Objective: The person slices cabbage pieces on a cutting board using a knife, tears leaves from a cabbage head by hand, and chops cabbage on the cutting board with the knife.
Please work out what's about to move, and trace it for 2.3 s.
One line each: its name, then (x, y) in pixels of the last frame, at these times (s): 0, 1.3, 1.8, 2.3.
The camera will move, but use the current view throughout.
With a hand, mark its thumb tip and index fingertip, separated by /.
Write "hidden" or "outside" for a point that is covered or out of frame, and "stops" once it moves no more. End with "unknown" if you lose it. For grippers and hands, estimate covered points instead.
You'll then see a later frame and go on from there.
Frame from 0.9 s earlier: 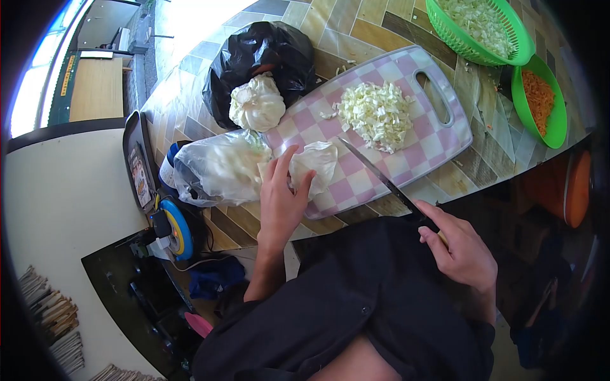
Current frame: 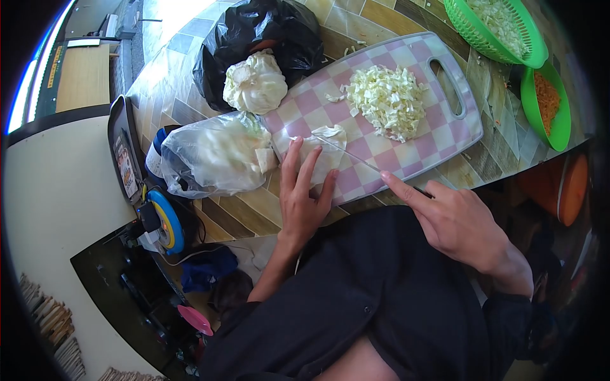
kitchen knife: (377, 170) (391, 178) (361, 167) (389, 183)
right hand: (420, 213)/(387, 176) (439, 225)/(408, 185) (407, 209)/(374, 172) (441, 238)/(409, 199)

